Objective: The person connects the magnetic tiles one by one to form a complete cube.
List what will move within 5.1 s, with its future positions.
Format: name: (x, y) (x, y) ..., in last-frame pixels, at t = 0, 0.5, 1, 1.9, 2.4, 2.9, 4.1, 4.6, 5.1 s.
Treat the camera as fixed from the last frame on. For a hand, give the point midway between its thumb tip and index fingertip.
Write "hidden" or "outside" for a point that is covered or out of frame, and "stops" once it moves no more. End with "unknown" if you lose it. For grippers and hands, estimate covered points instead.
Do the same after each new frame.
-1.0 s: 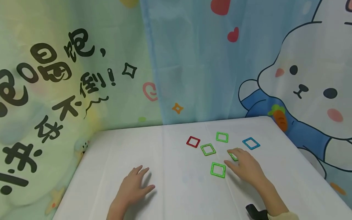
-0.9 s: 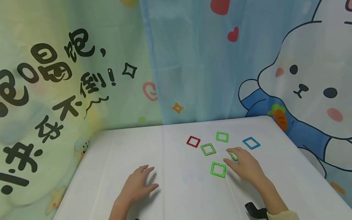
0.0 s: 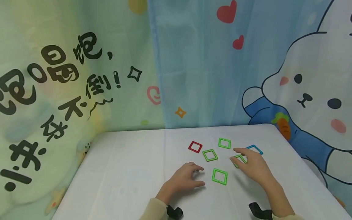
green square magnetic tile: (219, 177) (219, 177) (220, 176) (208, 174) (190, 174) (179, 173) stops
left hand: (213, 173) (220, 171) (224, 171) (214, 169) (197, 169) (187, 169) stops
right hand: (240, 152) (240, 152) (244, 154) (240, 153) (233, 152) (224, 149) (222, 151) (221, 154) (222, 156)

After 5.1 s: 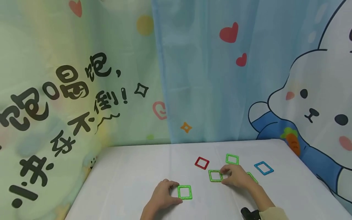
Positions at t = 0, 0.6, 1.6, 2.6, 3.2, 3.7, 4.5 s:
green and red square magnetic tile: (216, 176) (215, 174) (210, 173) (188, 174) (184, 177) (182, 175) (183, 178)
right hand: (229, 173) (229, 176) (223, 166) (203, 169) (199, 170) stops

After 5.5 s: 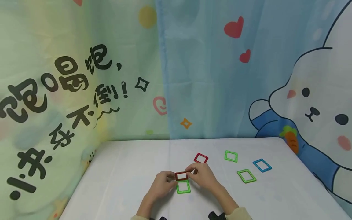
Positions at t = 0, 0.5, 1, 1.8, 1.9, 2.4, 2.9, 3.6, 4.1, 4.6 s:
green and red square magnetic tile: (246, 176) (246, 176) (246, 176) (246, 176) (246, 176) (247, 176) (246, 175) (229, 172) (208, 171) (193, 172)
left hand: (189, 175) (189, 174) (187, 176) (186, 179) stops
right hand: (197, 168) (197, 168) (212, 168) (258, 168) (260, 170) (255, 174) (252, 177) (241, 168) (221, 168) (208, 169)

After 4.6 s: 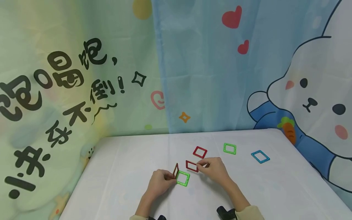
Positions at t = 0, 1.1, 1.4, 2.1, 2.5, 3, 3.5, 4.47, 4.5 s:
green and red square magnetic tile: (192, 166) (185, 168) (185, 168) (184, 168) (184, 169) (184, 168) (183, 169) (179, 169) (179, 169)
left hand: (187, 175) (187, 175) (187, 174) (187, 175) (187, 175) (184, 169) (188, 164) (187, 167) (186, 167)
right hand: (207, 162) (201, 163) (200, 163) (200, 164) (199, 164) (199, 164) (198, 163) (194, 160) (194, 160)

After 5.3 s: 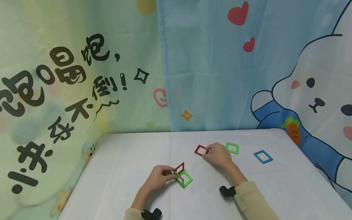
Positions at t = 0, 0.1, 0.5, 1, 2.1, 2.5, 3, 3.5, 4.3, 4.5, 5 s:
red square magnetic tile: (202, 151) (202, 151) (201, 151) (199, 154) (194, 165) (191, 167) (190, 169) stops
right hand: (214, 149) (214, 148) (215, 148) (213, 148) (208, 160) (205, 162) (203, 164) stops

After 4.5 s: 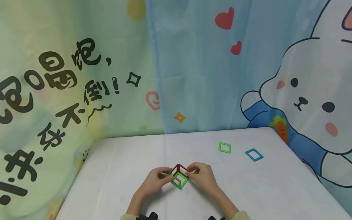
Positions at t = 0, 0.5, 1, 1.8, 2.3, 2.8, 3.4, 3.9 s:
green and red square magnetic tile: (175, 170) (174, 170) (174, 171) (173, 171) (171, 174) (171, 176) stops
red square magnetic tile: (184, 170) (183, 170) (183, 170) (181, 170) (178, 170) stops
green square magnetic tile: (225, 147) (225, 147) (225, 147) (225, 147) (225, 148) (225, 149) (223, 150) (212, 154)
left hand: (185, 169) (187, 164) (187, 159) (189, 161) (186, 161) (184, 162) stops
right hand: (198, 167) (197, 166) (196, 166) (210, 161) (232, 148) (234, 149) (232, 151) (225, 150)

